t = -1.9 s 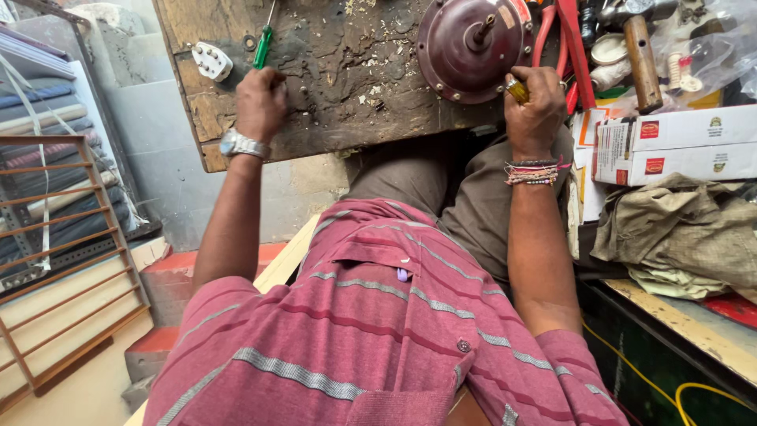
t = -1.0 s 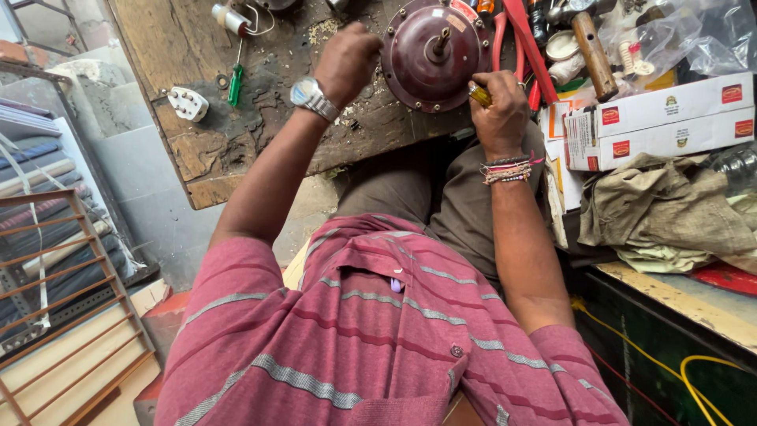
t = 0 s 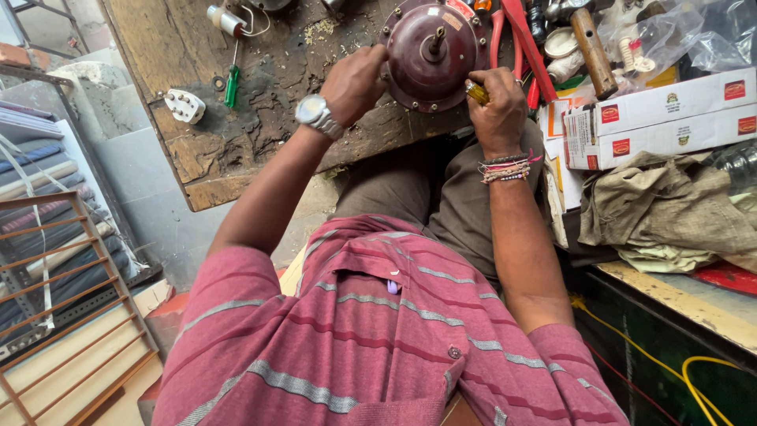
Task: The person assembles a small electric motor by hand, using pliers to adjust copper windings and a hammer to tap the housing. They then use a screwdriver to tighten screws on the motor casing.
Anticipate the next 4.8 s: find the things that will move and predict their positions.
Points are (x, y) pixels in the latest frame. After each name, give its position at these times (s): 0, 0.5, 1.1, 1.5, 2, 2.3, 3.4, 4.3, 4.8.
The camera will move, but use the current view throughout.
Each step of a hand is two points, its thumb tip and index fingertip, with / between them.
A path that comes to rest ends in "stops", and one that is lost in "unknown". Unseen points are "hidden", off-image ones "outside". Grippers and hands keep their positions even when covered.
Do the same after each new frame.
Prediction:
round maroon motor housing: (431, 54) (431, 54) (431, 54) (431, 54) (431, 54) (434, 49) (438, 51) (444, 51) (446, 45)
yellow-handled screwdriver: (477, 91) (477, 87) (480, 88) (480, 87) (481, 86) (482, 87) (512, 72) (513, 68) (498, 74)
left hand: (387, 77)/(382, 64) (384, 75)/(385, 67) (391, 75)/(389, 68) (391, 71)/(390, 64) (390, 71)/(390, 64) (392, 71)/(386, 70) (424, 127)/(422, 98) (465, 69)/outside (464, 25)/outside
right hand: (468, 86)/(474, 75) (469, 81)/(475, 72) (471, 83)/(477, 72) (471, 85)/(477, 72) (472, 81)/(478, 72) (473, 82)/(478, 72) (495, 69)/(510, 53) (504, 72)/(516, 60) (495, 15)/(502, 2)

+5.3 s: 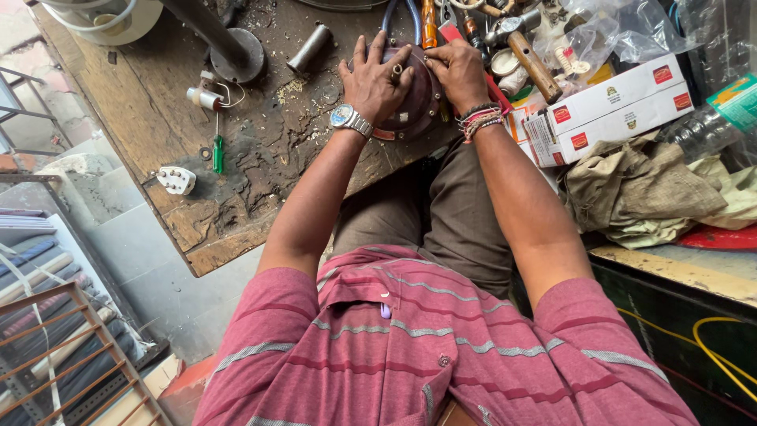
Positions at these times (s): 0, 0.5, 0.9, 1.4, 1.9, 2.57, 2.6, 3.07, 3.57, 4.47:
black-handled screwdriver: (477, 41) (477, 41) (477, 41) (477, 41) (477, 41) (480, 38) (481, 38) hidden hidden (485, 15)
right hand: (427, 62)/(427, 48) (426, 58)/(430, 52) (424, 57)/(429, 52) (424, 57)/(430, 52) (485, 44)/(494, 33) (473, 42)/(490, 14) (472, 41)/(490, 13) unknown

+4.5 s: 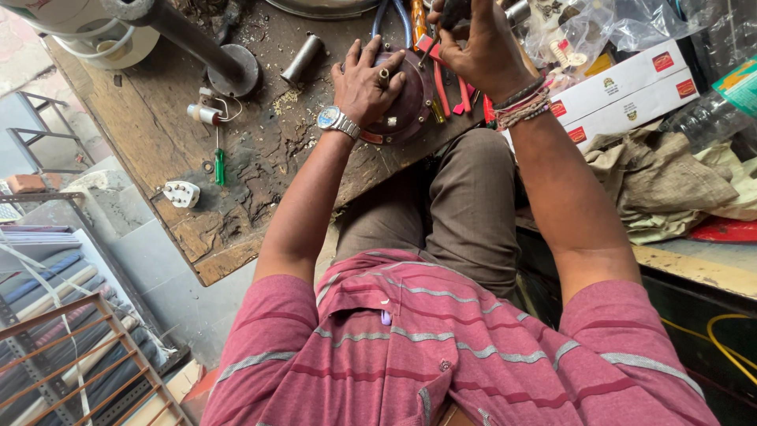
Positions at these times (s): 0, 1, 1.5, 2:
black-handled screwdriver: (451, 17) (435, 9) stops
right hand: (439, 27)/outside (425, 19)/(442, 1) unknown

